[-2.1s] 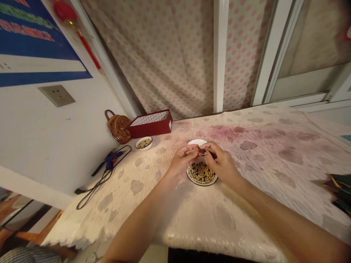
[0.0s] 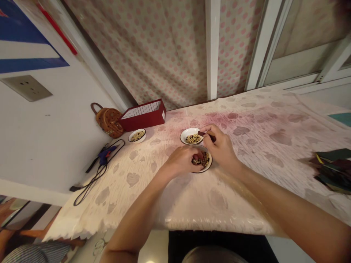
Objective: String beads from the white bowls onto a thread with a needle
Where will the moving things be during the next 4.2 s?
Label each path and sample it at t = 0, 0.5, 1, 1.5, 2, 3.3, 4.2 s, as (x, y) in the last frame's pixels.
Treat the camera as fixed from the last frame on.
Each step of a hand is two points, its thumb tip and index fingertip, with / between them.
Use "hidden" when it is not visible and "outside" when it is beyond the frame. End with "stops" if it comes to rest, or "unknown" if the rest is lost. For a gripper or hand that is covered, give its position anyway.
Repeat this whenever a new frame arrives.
small dark red-handled needle tool: (206, 135) (207, 135) (201, 140) (199, 141) (205, 137) (201, 141) (204, 136)
left hand: (202, 166)/(203, 161) (197, 158)/(200, 156) (196, 146)/(194, 139) (195, 145)/(193, 138) (192, 139)/(194, 132) (194, 143)/(191, 137) (193, 138)/(190, 134)
right hand: (207, 135)/(202, 133) (207, 136)/(203, 133) (202, 140)/(198, 138) (199, 142)/(196, 140) (206, 137)/(202, 136) (201, 140)/(197, 138) (204, 137)/(201, 135)

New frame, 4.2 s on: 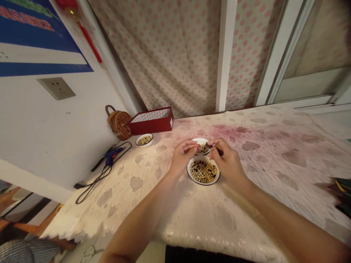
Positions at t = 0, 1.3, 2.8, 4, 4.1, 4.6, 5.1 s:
small dark red-handled needle tool: (213, 148) (211, 149) (206, 153) (215, 147) (214, 147) (213, 148) (208, 151)
left hand: (200, 148)/(198, 144) (200, 156)/(204, 153) (203, 155)/(200, 148) (198, 151)/(201, 147) (201, 157)/(203, 155) (205, 167)/(207, 168) (203, 155)/(200, 153)
right hand: (212, 149)/(209, 147) (211, 150)/(207, 147) (207, 155)/(202, 151) (215, 147)/(211, 145) (215, 147)/(211, 144) (214, 149)/(210, 145) (209, 151)/(205, 149)

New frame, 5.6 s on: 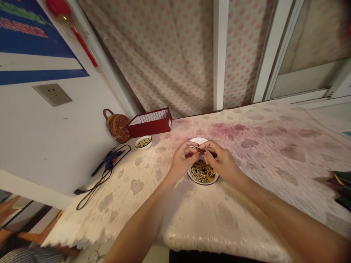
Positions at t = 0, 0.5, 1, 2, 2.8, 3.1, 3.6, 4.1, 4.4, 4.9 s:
small dark red-handled needle tool: (205, 152) (208, 149) (212, 147) (206, 152) (212, 146) (212, 145) (212, 146) (206, 152) (206, 152) (211, 147)
left hand: (203, 154)/(197, 147) (199, 150)/(195, 145) (201, 164)/(203, 160) (203, 157)/(199, 147) (198, 148)/(197, 141) (204, 165)/(206, 162) (204, 165)/(206, 162) (201, 154)/(197, 148) (201, 154)/(198, 148) (196, 150)/(198, 143)
right hand: (206, 153)/(201, 151) (209, 151)/(204, 149) (212, 148)/(208, 146) (206, 153)/(201, 151) (212, 147)/(208, 143) (214, 147)/(209, 143) (212, 147)/(208, 144) (207, 153)/(202, 150) (206, 153)/(201, 150) (212, 147)/(207, 145)

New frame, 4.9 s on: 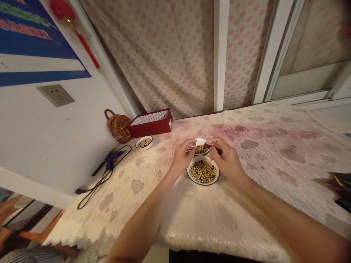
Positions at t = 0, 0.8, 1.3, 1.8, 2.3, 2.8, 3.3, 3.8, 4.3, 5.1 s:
small dark red-handled needle tool: (211, 148) (211, 148) (206, 152) (204, 152) (209, 149) (212, 146) (211, 146) (205, 151) (205, 152) (208, 149)
left hand: (196, 151)/(198, 144) (203, 166)/(208, 160) (200, 154)/(196, 146) (201, 154)/(197, 146) (199, 150)/(197, 142) (204, 169)/(207, 162) (203, 164)/(206, 158) (199, 152)/(195, 148) (201, 154)/(197, 148) (199, 150)/(198, 145)
right hand: (211, 148)/(207, 145) (212, 149)/(207, 146) (207, 153)/(201, 150) (205, 153)/(200, 151) (209, 150)/(204, 146) (213, 147)/(209, 144) (212, 148)/(208, 144) (206, 152)/(201, 149) (206, 153)/(201, 150) (209, 149)/(206, 147)

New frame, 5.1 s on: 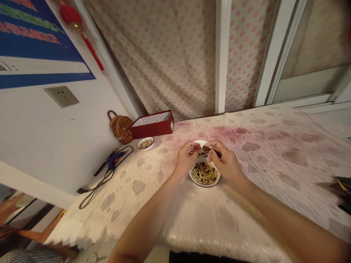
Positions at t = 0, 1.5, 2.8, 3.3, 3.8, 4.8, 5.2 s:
left hand: (201, 152)/(199, 147) (201, 163)/(204, 159) (201, 157)/(199, 155) (202, 157)/(198, 150) (199, 150)/(199, 145) (204, 161)/(202, 153) (204, 158)/(200, 150)

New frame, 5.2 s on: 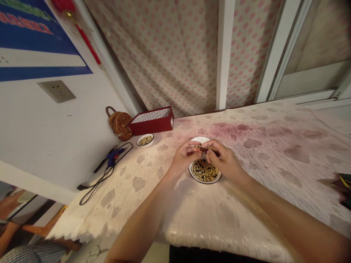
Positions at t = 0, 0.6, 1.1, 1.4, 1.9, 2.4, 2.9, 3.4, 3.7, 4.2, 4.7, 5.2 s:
small dark red-handled needle tool: (208, 150) (214, 145) (214, 145) (214, 145) (207, 152) (213, 145) (215, 144) (214, 145) (214, 145) (208, 150) (207, 151) (215, 145)
left hand: (205, 154)/(200, 146) (200, 150)/(201, 143) (199, 171)/(203, 170) (201, 166)/(206, 164) (205, 155)/(199, 146) (201, 150)/(200, 142) (207, 168)/(212, 164) (207, 169)/(213, 163) (206, 162)/(211, 159) (200, 150)/(198, 144) (201, 151)/(198, 146) (200, 145)/(201, 143)
right hand: (208, 152)/(203, 149) (215, 146)/(211, 143) (215, 147)/(211, 144) (215, 147)/(211, 143) (208, 153)/(203, 150) (213, 147)/(209, 144) (217, 145)/(212, 142) (216, 146)/(212, 143) (215, 147)/(211, 143) (209, 151)/(204, 148) (208, 153)/(203, 149) (216, 146)/(211, 143)

